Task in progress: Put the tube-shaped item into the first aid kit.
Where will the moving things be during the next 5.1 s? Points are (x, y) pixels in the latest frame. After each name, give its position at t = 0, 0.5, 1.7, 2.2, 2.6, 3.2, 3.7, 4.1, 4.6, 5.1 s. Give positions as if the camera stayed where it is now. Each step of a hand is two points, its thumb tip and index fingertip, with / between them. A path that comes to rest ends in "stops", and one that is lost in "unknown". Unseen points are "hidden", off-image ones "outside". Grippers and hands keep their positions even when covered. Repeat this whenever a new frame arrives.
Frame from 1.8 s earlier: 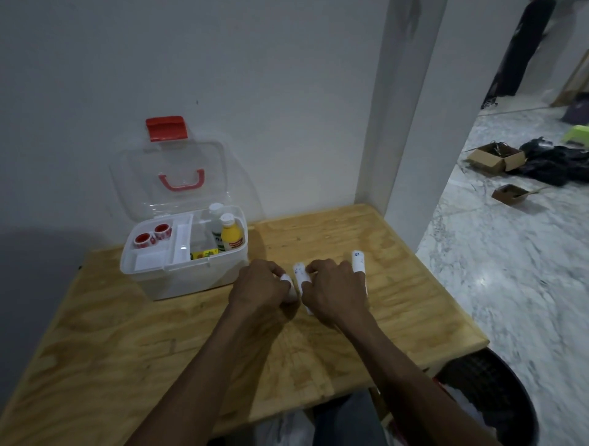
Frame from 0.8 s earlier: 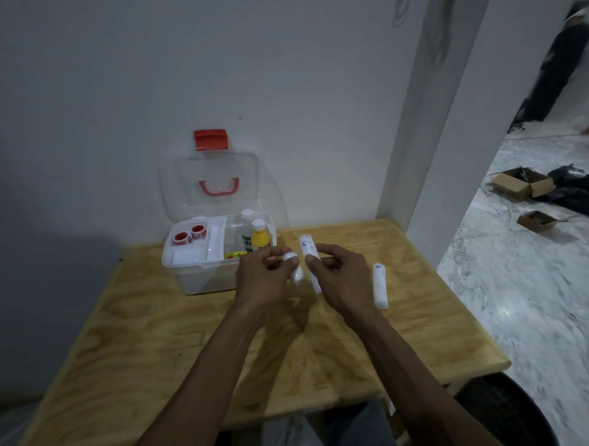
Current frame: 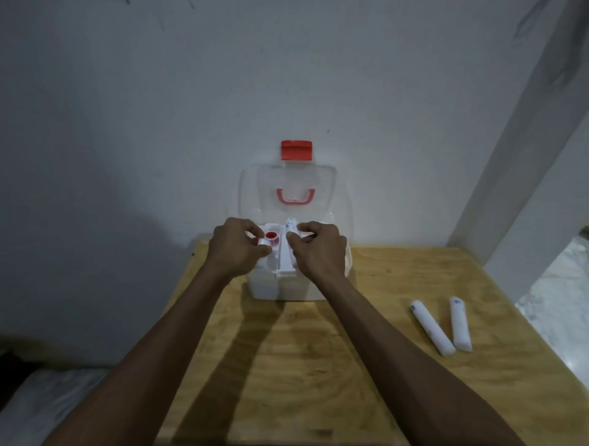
short white bandage roll: (264, 245) hidden (257, 259) stops
long white wrapped tube: (292, 236) hidden (288, 250) stops
long white wrapped tube: (433, 327) (433, 327) (433, 327) (436, 330) (433, 331) (425, 306) (353, 254) (327, 237) (328, 254) (329, 262)
long white wrapped tube: (460, 324) (460, 324) hidden (457, 325) (460, 327) (447, 307) (387, 257) (351, 240) (343, 255) (339, 262)
left hand: (274, 245)/(264, 235) (273, 258)/(268, 250) (379, 281)/(369, 270) (440, 304)/(409, 300) (436, 308)/(422, 308) (427, 286)/(424, 274) (352, 235)/(346, 222) (328, 222)/(323, 212) (332, 252)/(330, 240) (330, 258)/(328, 254)
right hand: (290, 227)/(298, 224) (283, 233)/(293, 229) (422, 263)/(423, 257) (450, 300)/(463, 300) (455, 302)/(457, 293) (452, 286)/(453, 276) (393, 238)/(398, 228) (355, 225)/(357, 216) (342, 249)/(345, 240) (342, 255)/(343, 249)

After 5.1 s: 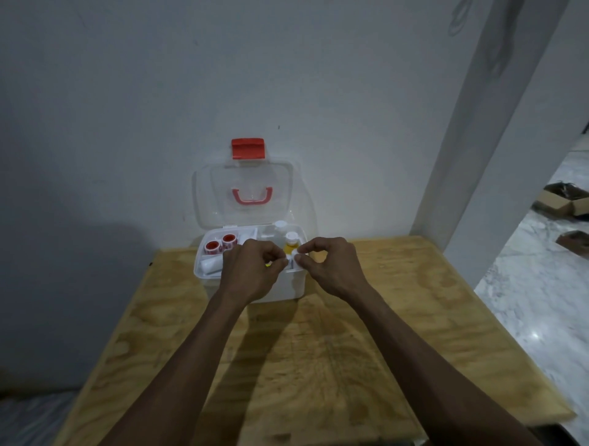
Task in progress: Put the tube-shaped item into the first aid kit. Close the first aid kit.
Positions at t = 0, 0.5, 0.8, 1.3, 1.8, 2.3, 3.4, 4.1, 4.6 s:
clear first aid kit with hinged lid and red latch: (251, 242) (251, 242) (251, 242) (251, 242) (254, 241) (253, 241) (254, 261) stops
left hand: (286, 258)/(284, 254) (286, 255)/(281, 244) (286, 254)/(280, 242) (239, 217)/(229, 204) (216, 177)/(198, 175) (203, 169)/(197, 175) (215, 252)/(197, 234) (240, 260)/(215, 229) (249, 274)/(218, 234)
right hand: (298, 253)/(300, 247) (297, 254)/(299, 244) (298, 253)/(299, 242) (295, 204)/(300, 194) (287, 169)/(305, 158) (291, 165)/(303, 159) (288, 257)/(295, 236) (258, 263)/(280, 227) (256, 274)/(281, 232)

